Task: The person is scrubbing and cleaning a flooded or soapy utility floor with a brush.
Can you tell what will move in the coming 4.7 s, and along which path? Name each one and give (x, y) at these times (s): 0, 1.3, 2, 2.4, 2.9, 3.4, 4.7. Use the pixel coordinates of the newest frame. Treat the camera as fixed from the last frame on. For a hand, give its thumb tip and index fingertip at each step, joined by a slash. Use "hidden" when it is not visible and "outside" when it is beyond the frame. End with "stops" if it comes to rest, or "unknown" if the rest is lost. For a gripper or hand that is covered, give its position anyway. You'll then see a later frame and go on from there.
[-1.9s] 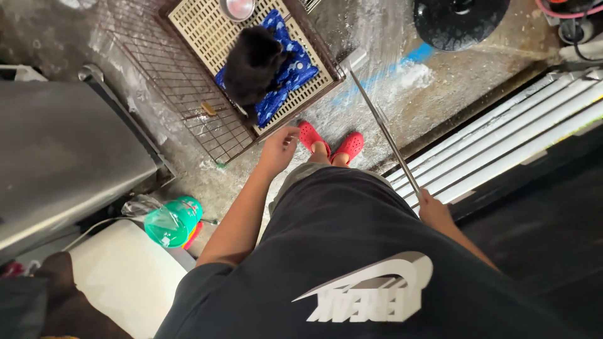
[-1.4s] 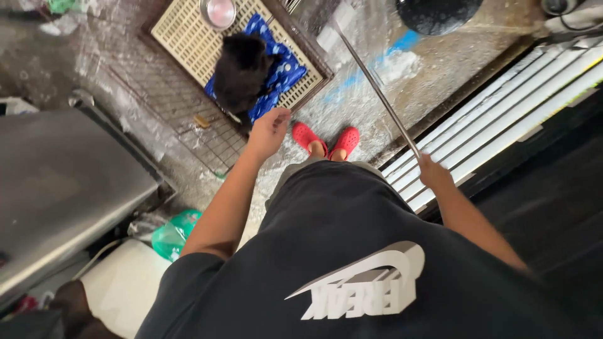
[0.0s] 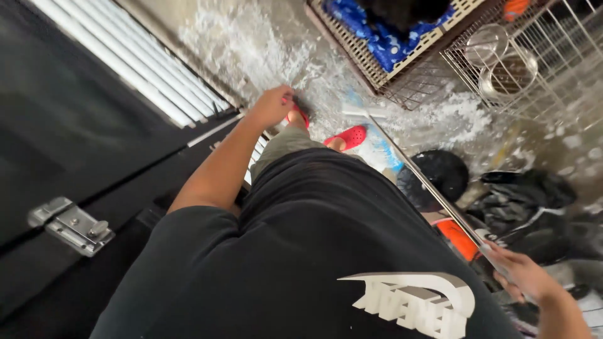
long-handled scrub brush: (422, 179) outside outside outside outside outside outside
left hand: (293, 105)/(294, 96) (138, 64)/(143, 65) outside outside outside outside unknown
right hand: (487, 247)/(481, 243) outside outside unknown

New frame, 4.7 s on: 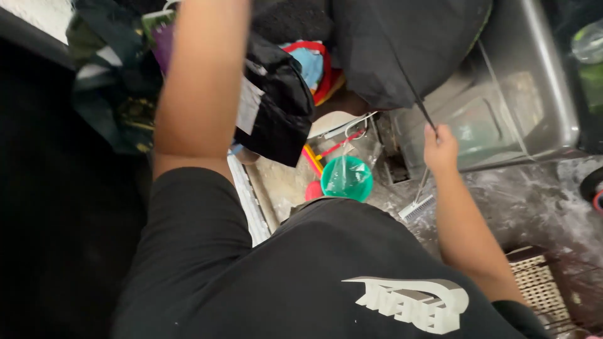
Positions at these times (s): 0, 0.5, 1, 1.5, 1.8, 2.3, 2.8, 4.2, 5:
long-handled scrub brush: (421, 186) (388, 153) (414, 170) (451, 254) (436, 248) (446, 282) (431, 320) (490, 300) (564, 261)
right hand: (428, 127)/(429, 132) (396, 135)/(420, 114) (445, 170)/(446, 164) (523, 322)/(513, 317) (483, 319)/(480, 312) outside outside outside (564, 329)/(558, 327)

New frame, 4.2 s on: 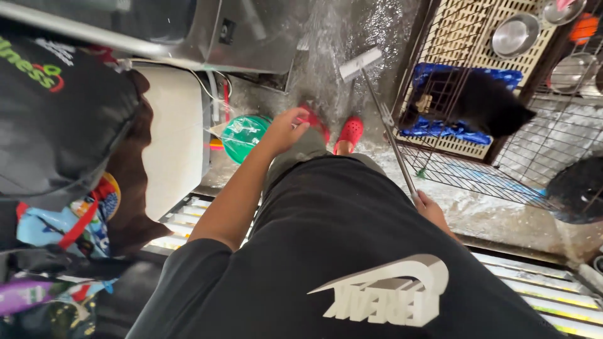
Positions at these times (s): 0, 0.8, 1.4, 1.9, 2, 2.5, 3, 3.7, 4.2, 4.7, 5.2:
long-handled scrub brush: (386, 122) (400, 19) outside outside outside outside outside outside outside outside outside
left hand: (307, 126)/(306, 115) outside outside outside outside outside outside outside outside outside outside
right hand: (414, 195)/(418, 190) (431, 98)/(436, 92) outside outside outside outside outside outside outside outside outside

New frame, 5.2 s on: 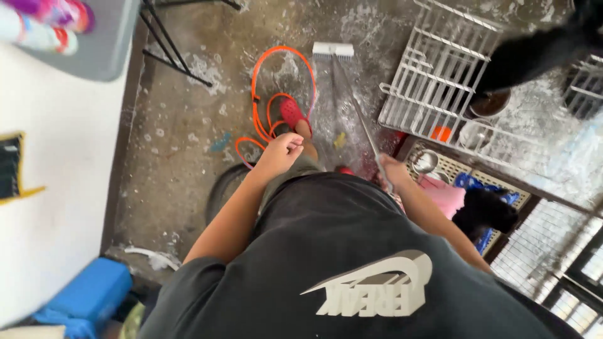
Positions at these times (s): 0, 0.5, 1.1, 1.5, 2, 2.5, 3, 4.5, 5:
long-handled scrub brush: (360, 115) (363, 15) outside outside outside outside outside outside outside
left hand: (302, 148)/(301, 140) (262, 8)/(262, 0) outside outside outside outside outside outside outside
right hand: (383, 158)/(378, 157) (374, 78)/(378, 68) outside outside outside/(383, 8) outside outside outside outside

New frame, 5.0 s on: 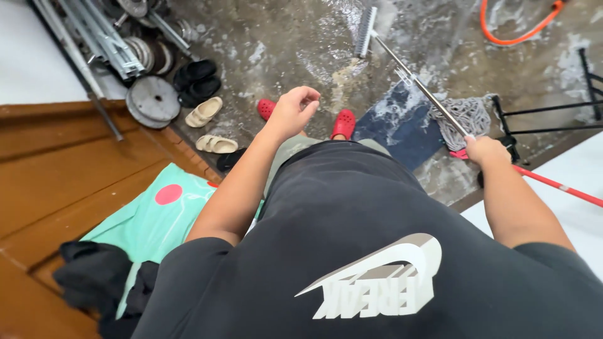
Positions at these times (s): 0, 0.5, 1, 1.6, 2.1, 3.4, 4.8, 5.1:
long-handled scrub brush: (417, 83) (353, 70) (219, 10) (329, 16) outside outside outside outside
left hand: (314, 103)/(315, 95) (263, 116)/(262, 110) (158, 77)/(161, 73) (175, 17)/(178, 11) (202, 16)/(203, 12) outside (224, 5)/(222, 7) (230, 93)/(230, 93)
right hand: (465, 136)/(478, 144) (410, 120)/(423, 130) (273, 34)/(290, 40) (386, 69)/(402, 82) outside outside (382, 1)/(396, 16) outside

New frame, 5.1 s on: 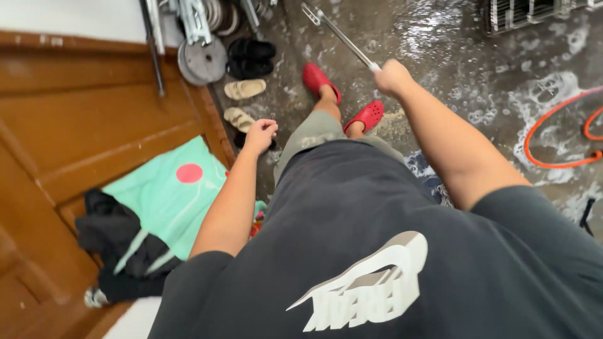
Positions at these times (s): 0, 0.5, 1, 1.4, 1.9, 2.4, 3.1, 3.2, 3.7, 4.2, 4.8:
long-handled scrub brush: (341, 36) (375, 95) (371, 148) (308, 164) (451, 177) (474, 185) (352, 190) (369, 186) (467, 212) (357, 153) (455, 141)
left hand: (276, 125)/(276, 123) (269, 150)/(267, 146) (250, 175)/(249, 174) (264, 189)/(262, 185) (325, 207)/(321, 201) (328, 214)/(325, 210) (312, 266)/(308, 263) (308, 264)/(305, 260) (302, 251)/(299, 248) (301, 234)/(298, 232) (334, 169)/(329, 164)
right hand: (375, 73)/(387, 83) (408, 146)/(421, 154) (414, 223)/(423, 228) (358, 195)/(372, 196) (507, 240)/(524, 246) (548, 257)/(562, 258) (393, 209)/(409, 205) (428, 218)/(449, 216) (520, 277)/(542, 284) (415, 187)/(430, 189) (515, 214)/(520, 218)

